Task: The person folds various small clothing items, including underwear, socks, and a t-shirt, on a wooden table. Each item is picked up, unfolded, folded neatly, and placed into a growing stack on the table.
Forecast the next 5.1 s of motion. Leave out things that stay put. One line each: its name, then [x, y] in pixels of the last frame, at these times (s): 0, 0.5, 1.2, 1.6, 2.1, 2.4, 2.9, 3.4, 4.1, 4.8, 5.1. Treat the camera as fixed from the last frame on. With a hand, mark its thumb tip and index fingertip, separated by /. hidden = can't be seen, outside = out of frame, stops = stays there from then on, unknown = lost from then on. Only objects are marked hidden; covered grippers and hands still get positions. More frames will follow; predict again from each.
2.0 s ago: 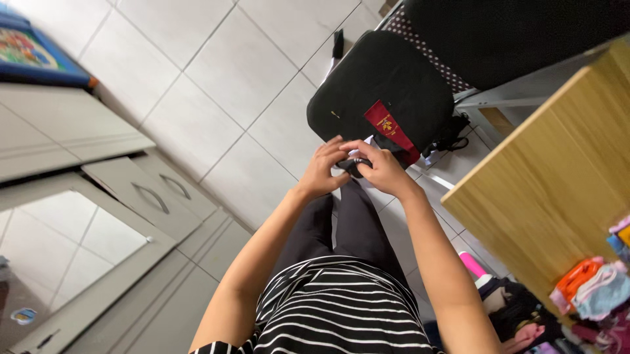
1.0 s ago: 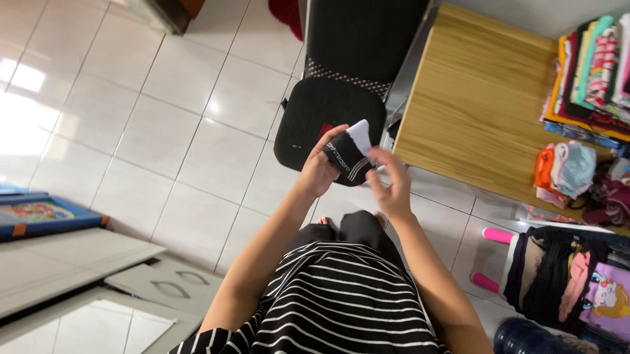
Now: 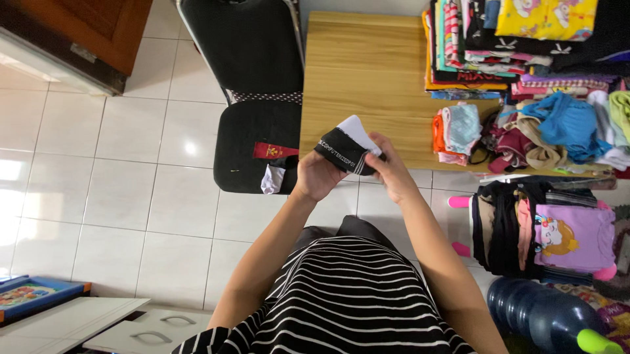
black and white socks with lettered cuff: [348, 147] [369, 164] [388, 162] [389, 156] [413, 139] [401, 130] stops
left hand: [321, 152]/[342, 139] [363, 161]/[365, 147] [372, 140]/[374, 129] [381, 135]/[387, 138] [370, 135]/[370, 126] [363, 129]/[362, 119] [353, 142]/[349, 128] [298, 190]/[288, 176] [235, 234]/[225, 228] [218, 218]/[212, 211] [218, 220]/[212, 214]
right hand: [368, 155]/[370, 136] [386, 166]/[392, 152] [403, 153]/[407, 144] [412, 146]/[412, 145] [425, 145]/[428, 144] [414, 157]/[434, 140] [394, 159]/[410, 136] [329, 190]/[330, 164] [277, 213]/[270, 198] [263, 205]/[258, 197] [261, 201]/[259, 193]

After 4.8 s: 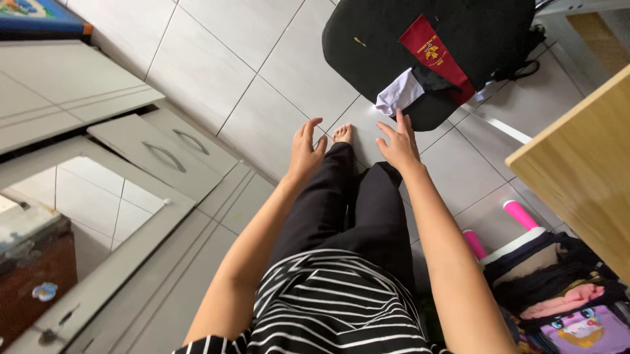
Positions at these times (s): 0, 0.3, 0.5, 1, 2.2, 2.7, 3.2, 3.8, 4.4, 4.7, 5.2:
plain white socks with black soles: [408, 88] [408, 88] [398, 96] [390, 151] [438, 192] [520, 225] [542, 230] [620, 252] outside outside outside
left hand: [324, 138]/[320, 120] [321, 140]/[317, 121] [326, 142]/[323, 124] [382, 175]/[392, 132] [444, 218]/[474, 208] [484, 249]/[505, 230] [575, 267]/[600, 249] [624, 279]/outside [619, 265]/outside [607, 258]/outside [563, 239]/[587, 202]
right hand: [378, 141]/[378, 124] [374, 128]/[378, 113] [377, 124]/[380, 117] [407, 164]/[414, 137] [471, 245]/[477, 231] [534, 295]/[566, 296] outside outside outside outside [609, 238]/outside

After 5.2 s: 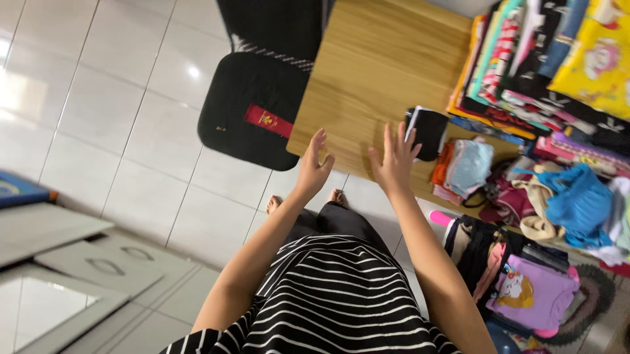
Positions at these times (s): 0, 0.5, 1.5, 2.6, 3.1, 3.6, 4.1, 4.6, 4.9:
red necktie with gold emblem: [269, 121] [269, 121] [269, 121] [256, 124] [236, 130] [224, 127] [217, 126] [167, 71] [147, 72]
white camisole: hidden hidden hidden hidden hidden hidden [193, 190] [168, 176] [164, 157]
left hand: [332, 157]/[321, 130] [257, 165]/[243, 145] [206, 159]/[199, 145] [218, 156]/[214, 144] [229, 163]/[228, 146] [235, 165]/[239, 155] [196, 126]/[206, 116] [72, 68]/[86, 51] [60, 68]/[71, 51]
right hand: [370, 148]/[388, 124] [272, 170]/[270, 146] [275, 147]/[277, 134] [264, 139]/[272, 138] [236, 135]/[241, 133] [209, 120]/[211, 113] [232, 123]/[228, 121] [226, 149]/[231, 146] [220, 110]/[219, 104]

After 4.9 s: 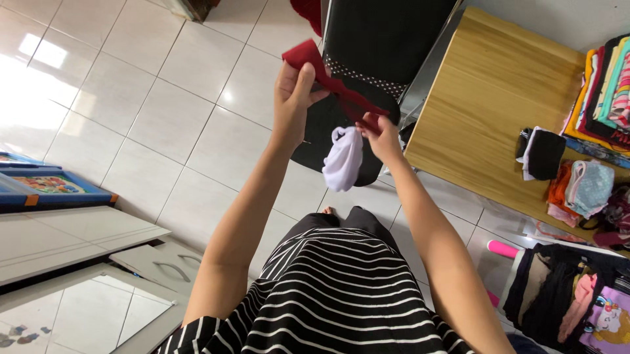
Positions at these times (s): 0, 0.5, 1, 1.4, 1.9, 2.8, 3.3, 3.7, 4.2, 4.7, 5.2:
red necktie with gold emblem: [327, 81] [352, 110] [347, 116] [361, 97] [369, 82] [398, 95] [379, 104] [373, 102] [401, 138] [473, 151] [501, 171]
white camisole: [343, 159] [358, 109] [335, 142] [328, 137] stops
left hand: [308, 67]/[315, 54] [340, 103]/[349, 97] [342, 107]/[347, 104] [357, 80]/[356, 87] [352, 85]/[360, 43] [395, 104]/[407, 91] [361, 81]/[373, 74] [364, 81]/[377, 63] [392, 105]/[403, 94] [440, 158]/[443, 156] [484, 169]/[488, 165]
right hand: [365, 123]/[363, 117] [376, 93]/[370, 92] [403, 86]/[396, 83] [382, 115]/[382, 97] [383, 83]/[372, 83] [416, 56]/[417, 48] [397, 105]/[400, 72] [416, 129]/[406, 105] [401, 138]/[406, 124] [483, 152]/[489, 144] [513, 171]/[517, 158]

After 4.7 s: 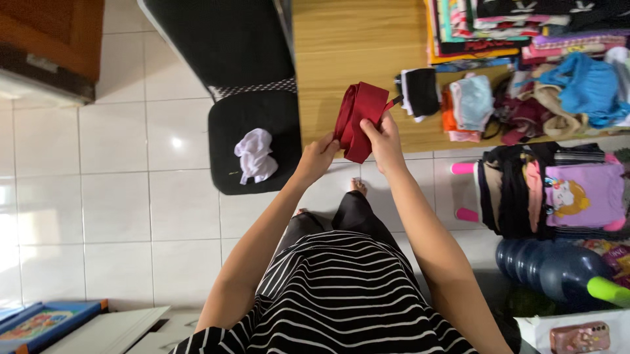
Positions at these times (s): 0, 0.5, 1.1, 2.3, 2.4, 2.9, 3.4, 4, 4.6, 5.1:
red necktie with gold emblem: [360, 120] [403, 118] [402, 85] [391, 50] stops
white camisole: [255, 155] [255, 155] [255, 155] [255, 155] [255, 155] [255, 155] [255, 155] [255, 155] [227, 166] [228, 169]
left hand: [335, 142]/[340, 137] [384, 127]/[386, 122] [398, 100]/[386, 88] [375, 83]/[364, 66] [364, 91]/[354, 73] [294, 137]/[279, 122] [236, 183]/[221, 174] [220, 196]/[211, 188] [228, 185]/[239, 185] [208, 162]/[227, 155]
right hand: [364, 120]/[367, 109] [404, 118]/[404, 104] [404, 83]/[407, 69] [391, 85]/[398, 63] [381, 88]/[387, 66] [304, 123]/[301, 102] [249, 158]/[245, 145] [264, 162]/[266, 159] [242, 159]/[236, 154] [261, 174]/[254, 176]

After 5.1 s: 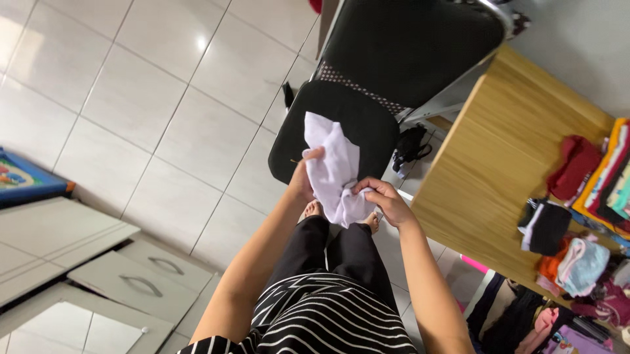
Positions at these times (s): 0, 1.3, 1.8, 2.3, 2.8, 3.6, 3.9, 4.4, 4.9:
white camisole: [335, 169] [547, 236] outside [614, 233] outside [629, 241] outside [501, 196] [482, 179]
left hand: [321, 149]/[338, 149] [525, 164]/[573, 154] [507, 102]/[557, 72] [542, 91]/[520, 91] [558, 117]/[568, 110] [566, 110]/[587, 89] [534, 166]/outside [409, 191]/[414, 186] [424, 121]/[428, 110]
right hand: [365, 196]/[355, 192] [619, 233]/outside outside outside outside outside outside [582, 264]/[570, 260] [590, 190]/[576, 190]

